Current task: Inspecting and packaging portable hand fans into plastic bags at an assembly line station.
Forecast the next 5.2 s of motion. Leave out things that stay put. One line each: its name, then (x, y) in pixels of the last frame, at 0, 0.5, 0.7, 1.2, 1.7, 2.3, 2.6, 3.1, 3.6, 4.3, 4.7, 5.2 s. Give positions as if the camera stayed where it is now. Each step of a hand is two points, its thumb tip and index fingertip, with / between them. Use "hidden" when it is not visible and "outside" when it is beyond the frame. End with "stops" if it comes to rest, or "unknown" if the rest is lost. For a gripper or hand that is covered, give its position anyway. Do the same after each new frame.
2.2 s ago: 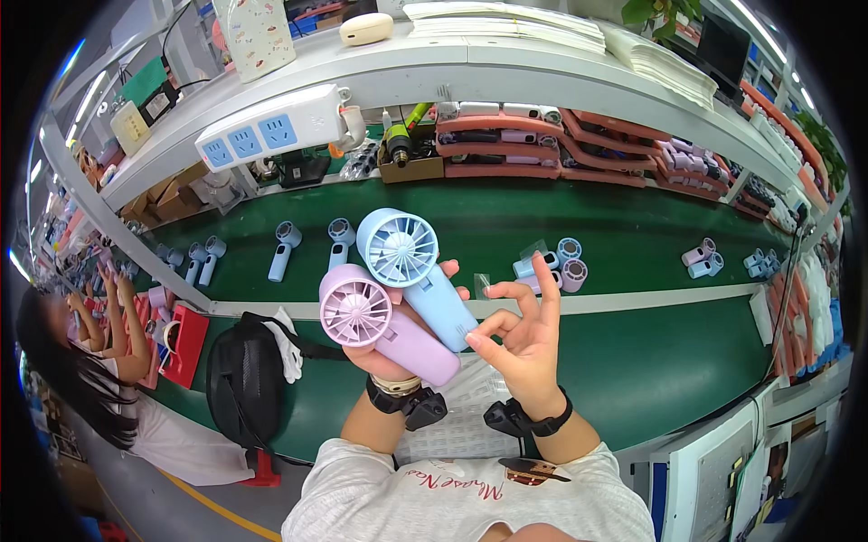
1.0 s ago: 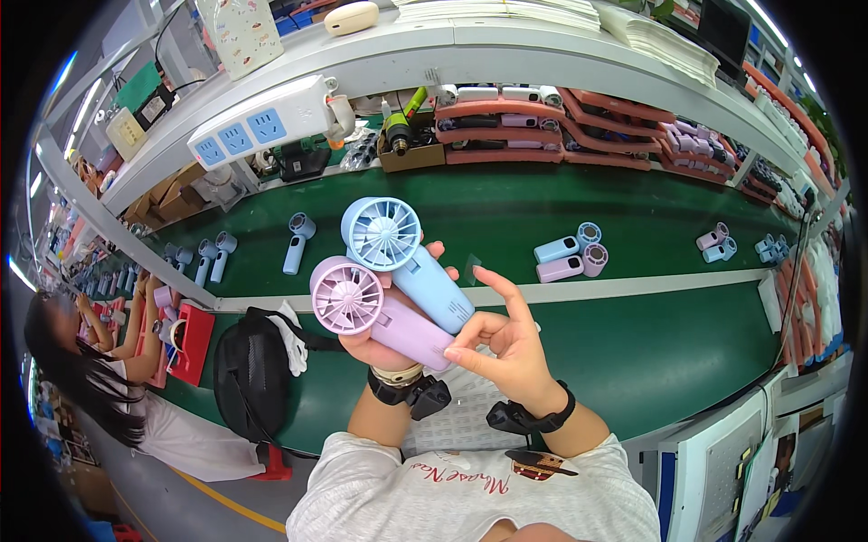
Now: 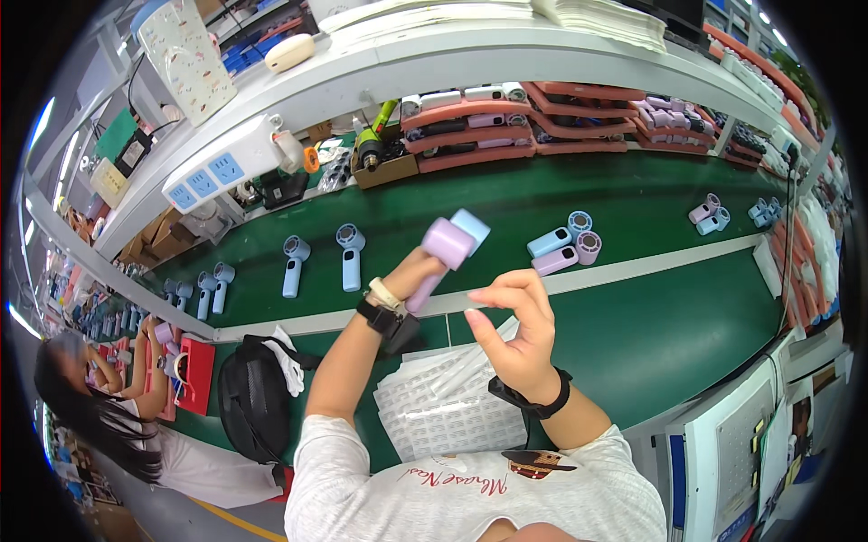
light blue hand fan: (465, 233) (493, 234) stops
lilac hand fan: (437, 257) (502, 250) stops
light blue hand fan: (351, 256) (351, 256) (366, 242) (407, 242) (399, 258) (407, 258) (411, 255) (436, 260) (428, 243) (433, 234) stops
curled white label sheet: (468, 366) (468, 366) (468, 366) (468, 366) (468, 366) (468, 366) (468, 366) (468, 366) (468, 366) (464, 352) (441, 328) (451, 333)
left hand: (435, 263)/(455, 243) (428, 265)/(422, 241) (376, 264)/(360, 240) (382, 242)/(419, 238) (393, 255)/(442, 246) (397, 260)/(443, 248) (388, 258)/(434, 246) (427, 288)/(422, 268) (402, 272)/(396, 256) (449, 367)/(439, 352) (412, 345)/(404, 327) (416, 342)/(403, 325)
right hand: (468, 316)/(479, 291) (484, 309)/(490, 297) (490, 306)/(499, 290) (456, 310)/(457, 301) (443, 313)/(441, 311) (445, 314)/(444, 312) (436, 311)/(447, 311) (482, 281)/(495, 278) (504, 273)/(519, 264) (481, 328)/(475, 300) (474, 321)/(470, 303) (477, 319)/(475, 304)

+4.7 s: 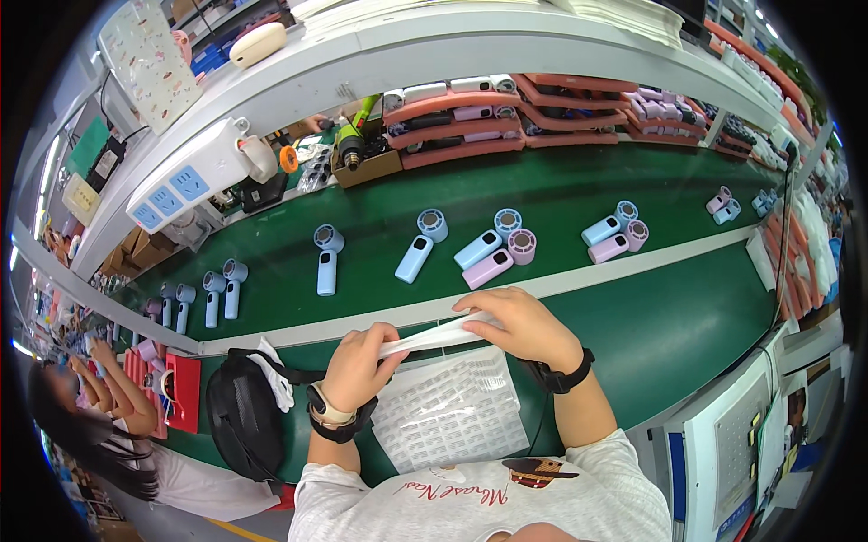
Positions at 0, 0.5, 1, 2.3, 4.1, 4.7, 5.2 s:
curled white label sheet: (434, 336) (446, 342) (448, 353) (437, 349) (443, 357) (434, 345) (437, 345)
left hand: (404, 357)/(394, 338) (408, 354)/(393, 336) (401, 355)/(388, 352) (383, 342)/(372, 336) (393, 350)/(390, 343) (367, 340)/(364, 339) (374, 338)/(371, 338)
right hand: (470, 330)/(464, 311) (473, 329)/(470, 313) (477, 328)/(480, 316) (484, 322)/(492, 314) (475, 337)/(481, 328) (501, 318)/(507, 305) (489, 322)/(481, 303)

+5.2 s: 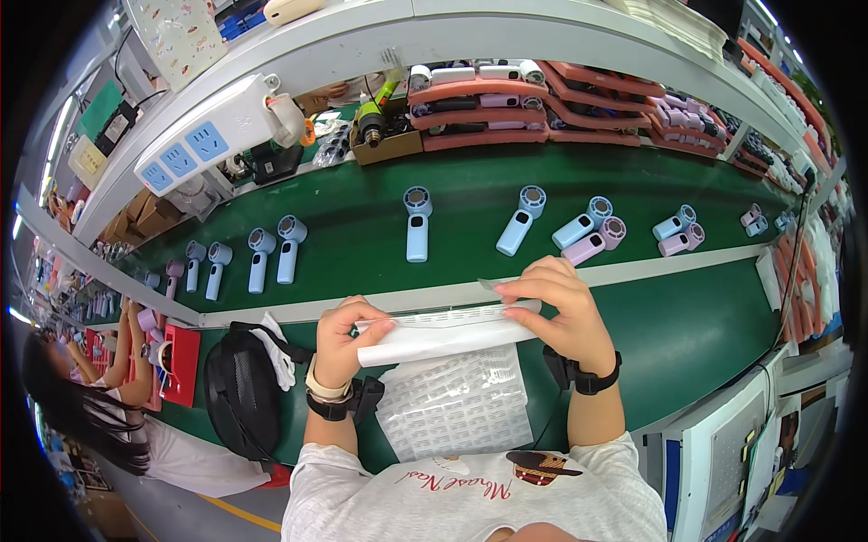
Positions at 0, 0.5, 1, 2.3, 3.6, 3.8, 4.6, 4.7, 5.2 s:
light blue hand fan: (418, 224) (418, 224) (418, 224) (441, 229) (267, 477) (279, 463) (296, 464) (314, 459) (454, 259)
light blue hand fan: (289, 249) (289, 249) (289, 249) (472, 212) (334, 347) (334, 347) (348, 346) (368, 347) (461, 233)
curled white label sheet: (449, 335) (459, 329) (469, 330) stops
left hand: (389, 324)/(385, 323) (408, 320)/(411, 311) (362, 281)/(357, 268) (422, 213)/(445, 197) (306, 344)/(356, 297) (317, 342)/(358, 271) (333, 345)/(367, 261) (342, 342)/(378, 261) (453, 263)/(454, 233)
right hand: (512, 315)/(507, 295) (526, 322)/(520, 294) (537, 313)/(529, 285) (524, 284)/(541, 229) (464, 332)/(469, 303) (446, 358)/(442, 355) (425, 356)/(442, 359) (435, 341)/(459, 353) (517, 309)/(542, 330)

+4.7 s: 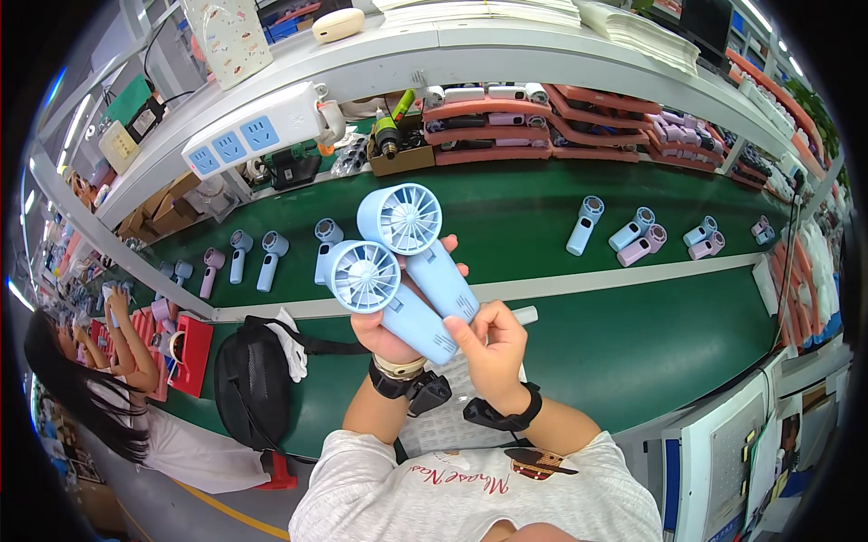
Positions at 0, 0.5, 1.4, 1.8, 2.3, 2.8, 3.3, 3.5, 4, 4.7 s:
light blue hand fan: (393, 301) (468, 255) (535, 242) stops
light blue hand fan: (423, 253) (471, 227) (482, 228) stops
curled white label sheet: (523, 317) (523, 317) (497, 322) (484, 304) (477, 303) (472, 306) (486, 283) (494, 282) (500, 281) (480, 305)
left hand: (368, 313)/(403, 246) (461, 266)/(462, 239) (462, 347)/(458, 330) (451, 320)/(453, 325) (437, 311)/(445, 321) (432, 310)/(441, 321) (432, 310)/(439, 316) (442, 320)/(447, 321) (478, 334)/(465, 296) (435, 311)/(446, 312)
right hand: (447, 324)/(469, 336) (520, 294)/(542, 313) (542, 276)/(560, 296) (500, 304)/(511, 299) (496, 319)/(492, 301) (506, 314)/(493, 298) (516, 280)/(524, 236) (508, 279)/(522, 235) (498, 280)/(516, 237) (489, 292)/(477, 275)

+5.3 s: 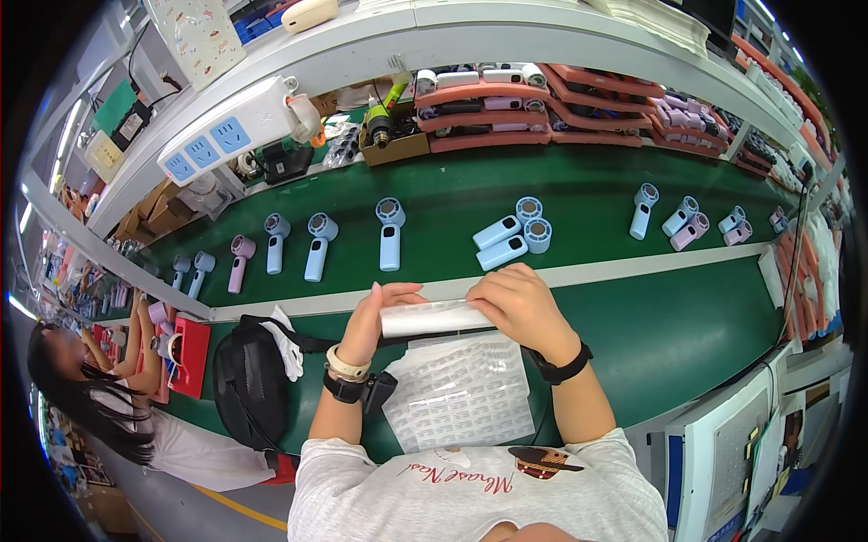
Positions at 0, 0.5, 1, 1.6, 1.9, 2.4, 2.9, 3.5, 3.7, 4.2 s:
light blue hand fan: (391, 233) (391, 233) (391, 233) (391, 233) (391, 233) (391, 233) (391, 233) (391, 233) (391, 233) (491, 222)
light blue hand fan: (319, 247) (319, 247) (319, 247) (319, 247) (319, 247) (319, 247) (319, 247) (370, 227) (377, 222) (443, 213)
curled white label sheet: (437, 318) (445, 310) (444, 302) (436, 313) (466, 322) (468, 328) (470, 345) (511, 319) stops
left hand: (404, 296)/(420, 287) (419, 309)/(418, 300) (411, 299)/(410, 299) (424, 305)/(424, 304) (436, 312)/(438, 310) (443, 317)/(446, 316) (453, 329)/(451, 328) (403, 248)/(382, 235) (417, 222)/(389, 223) (467, 235)/(447, 219)
right hand: (479, 304)/(478, 300) (485, 296)/(487, 292) (484, 296)/(487, 286) (472, 314)/(458, 294) (465, 311)/(448, 287) (461, 319)/(443, 292) (461, 319)/(447, 285) (544, 267)/(557, 211) (558, 260)/(573, 204) (561, 259)/(585, 202)

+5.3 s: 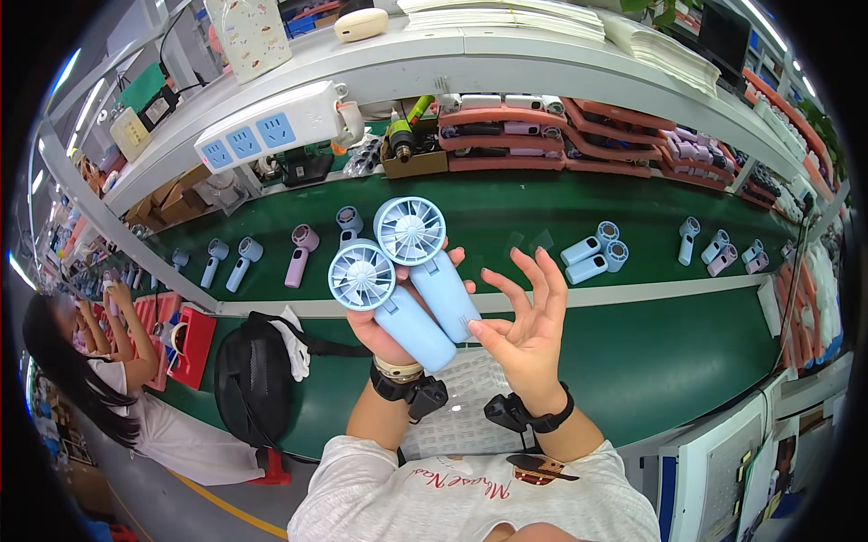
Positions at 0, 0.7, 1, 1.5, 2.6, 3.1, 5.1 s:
light blue hand fan: (391, 306) (400, 309) (382, 300) (386, 302) (501, 263) (487, 266) (517, 265)
light blue hand fan: (430, 268) (433, 274) (411, 262) (410, 260) (499, 236) (480, 244) (516, 242)
light blue hand fan: (349, 226) (349, 226) (349, 226) (349, 226) (349, 226) (349, 226) (409, 290)
lilac hand fan: (300, 255) (300, 255) (300, 255) (300, 255) (300, 255) (300, 255) (439, 251)
left hand: (352, 291)/(402, 279) (355, 302)/(401, 283) (346, 300)/(387, 265) (352, 303)/(390, 269) (485, 275)/(495, 253) (470, 271)/(466, 248) (370, 269)/(423, 245)
right hand: (476, 327)/(538, 248) (485, 311)/(570, 268) (468, 340)/(541, 267) (452, 348)/(519, 271) (513, 323)/(587, 286) (538, 312)/(599, 265) (491, 309)/(514, 251)

